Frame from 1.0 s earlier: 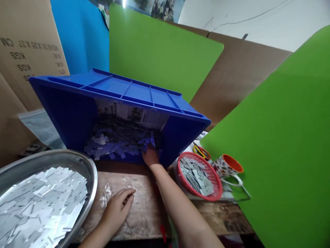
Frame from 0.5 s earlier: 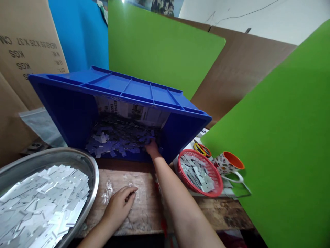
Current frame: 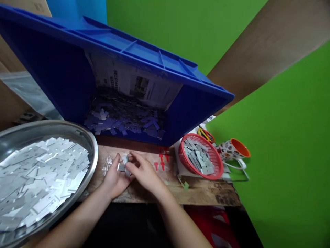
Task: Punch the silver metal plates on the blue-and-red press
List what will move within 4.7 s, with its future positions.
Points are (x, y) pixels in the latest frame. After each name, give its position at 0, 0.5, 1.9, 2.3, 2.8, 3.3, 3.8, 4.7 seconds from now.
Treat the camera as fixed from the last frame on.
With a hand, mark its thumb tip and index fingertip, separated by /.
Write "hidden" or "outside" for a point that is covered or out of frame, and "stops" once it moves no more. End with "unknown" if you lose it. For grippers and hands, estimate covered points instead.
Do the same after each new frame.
small bunch of silver plates: (123, 165) (125, 171) (128, 172) (127, 172) (128, 174) (126, 181) (120, 181) hidden
silver metal plate: hidden hidden (149, 162) (153, 167) (154, 168) (149, 174) (144, 179) hidden
left hand: (123, 154)/(133, 154) (119, 157)/(135, 161) (133, 170)/(134, 166) (134, 175)/(129, 160) (125, 167)/(133, 162) (124, 166)/(138, 170) (121, 168)/(124, 171) (135, 174)/(136, 166)
right hand: (127, 165)/(129, 152) (125, 186)/(131, 162) (153, 164)/(150, 159) (156, 160)/(152, 162) (165, 159)/(148, 157) (141, 167)/(142, 169) (148, 164)/(141, 168) (166, 156)/(163, 147)

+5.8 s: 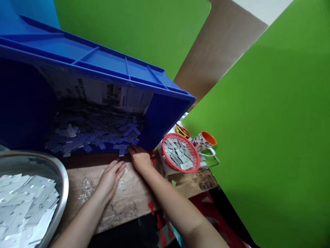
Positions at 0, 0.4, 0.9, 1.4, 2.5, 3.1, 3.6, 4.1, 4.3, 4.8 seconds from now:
small bunch of silver plates: hidden (119, 170) (117, 195) (117, 197) (120, 191) (117, 196) (117, 195) (116, 197) (115, 199) (116, 200)
left hand: (123, 162)/(121, 158) (118, 172)/(123, 167) (117, 198)/(123, 181) (122, 200)/(123, 184) (118, 196)/(117, 182) (125, 204)/(124, 189) (126, 197)/(123, 188) (115, 190)/(121, 185) (114, 190)/(122, 185) (123, 198)/(123, 189)
right hand: (132, 154)/(128, 147) (125, 174)/(118, 166) (129, 186)/(124, 183) (130, 186)/(126, 186) (93, 193)/(88, 185) (123, 188)/(122, 184) (123, 189)/(121, 184) (128, 180)/(126, 184) (136, 173)/(134, 177) (128, 179)/(130, 184)

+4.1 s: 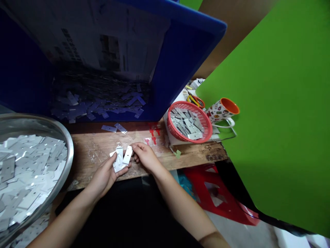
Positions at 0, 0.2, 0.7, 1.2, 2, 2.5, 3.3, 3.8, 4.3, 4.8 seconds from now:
small bunch of silver plates: (120, 159) (119, 160) (120, 161) (120, 162) (121, 162) (124, 158) (140, 153) (136, 153) (131, 154) (188, 128)
left hand: (118, 154)/(126, 150) (117, 153)/(126, 150) (126, 160)/(127, 154) (125, 158)/(128, 156) (116, 151)/(129, 153) (128, 162)/(129, 154) (115, 151)/(129, 154) (116, 154)/(120, 148) (110, 150)/(123, 143) (115, 140)/(119, 135)
right hand: (131, 146)/(129, 149) (138, 139)/(136, 144) (131, 145)/(133, 149) (128, 145)/(130, 152) (126, 148)/(129, 149) (129, 145)/(131, 149) (136, 140)/(135, 143) (138, 137)/(132, 140) (137, 139)/(132, 141) (176, 125)/(174, 117)

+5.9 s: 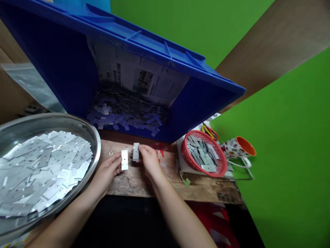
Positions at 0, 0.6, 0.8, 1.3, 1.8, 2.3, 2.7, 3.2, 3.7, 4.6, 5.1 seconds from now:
silver metal plate: (125, 160) (122, 166) (122, 168) hidden hidden hidden hidden hidden hidden hidden hidden
silver metal plate: (136, 152) (147, 170) (148, 171) hidden hidden hidden hidden hidden hidden hidden hidden
small bunch of silver plates: hidden hidden hidden hidden hidden hidden (148, 147) (136, 173) (138, 173) (135, 175) (133, 171)
left hand: (124, 156)/(127, 153) (124, 159)/(131, 157) (113, 153)/(133, 155) (137, 160)/(140, 155) (136, 159)/(136, 151) (134, 161)/(136, 156) (135, 157)/(138, 153) (142, 172)/(142, 166) (142, 176)/(139, 169) (140, 174)/(136, 165) (136, 170)/(132, 162)
right hand: (139, 145)/(134, 147) (155, 153)/(141, 158) (160, 155)/(141, 154) (136, 165)/(138, 161) (188, 147)/(188, 138) (165, 121)/(169, 117) (151, 149)/(154, 141) (143, 163)/(142, 164) (145, 165)/(144, 169) (144, 165)/(145, 173) (151, 160)/(150, 165)

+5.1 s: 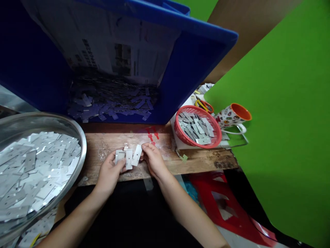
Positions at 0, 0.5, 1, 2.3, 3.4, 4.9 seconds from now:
small bunch of silver plates: (125, 158) (118, 160) (127, 164) (123, 161) hidden (126, 159)
left hand: (128, 157)/(124, 150) (124, 157)/(123, 150) (130, 164)/(131, 156) (125, 160)/(124, 150) unknown
right hand: (142, 145)/(142, 150) (154, 137)/(138, 141) (128, 154)/(132, 155) (130, 154)/(131, 157) (95, 151)/(93, 143) (129, 150)/(128, 152)

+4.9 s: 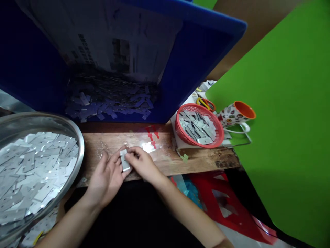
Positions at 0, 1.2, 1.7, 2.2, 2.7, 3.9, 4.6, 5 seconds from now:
large handful of silver plates: hidden hidden hidden hidden (125, 108) (124, 151) stops
left hand: (111, 151)/(127, 146) (125, 154)/(130, 149) (126, 154)/(130, 149) (125, 154)/(130, 150) (119, 148)/(121, 141) (114, 175)/(116, 166) (115, 158)/(133, 158) (115, 162)/(131, 165)
right hand: (129, 151)/(128, 153) (133, 104)/(137, 95) (127, 95)/(126, 93) (132, 95)/(131, 95) (137, 109)/(136, 109) (146, 157)/(147, 153) (141, 156)/(138, 154) (139, 160)/(136, 160)

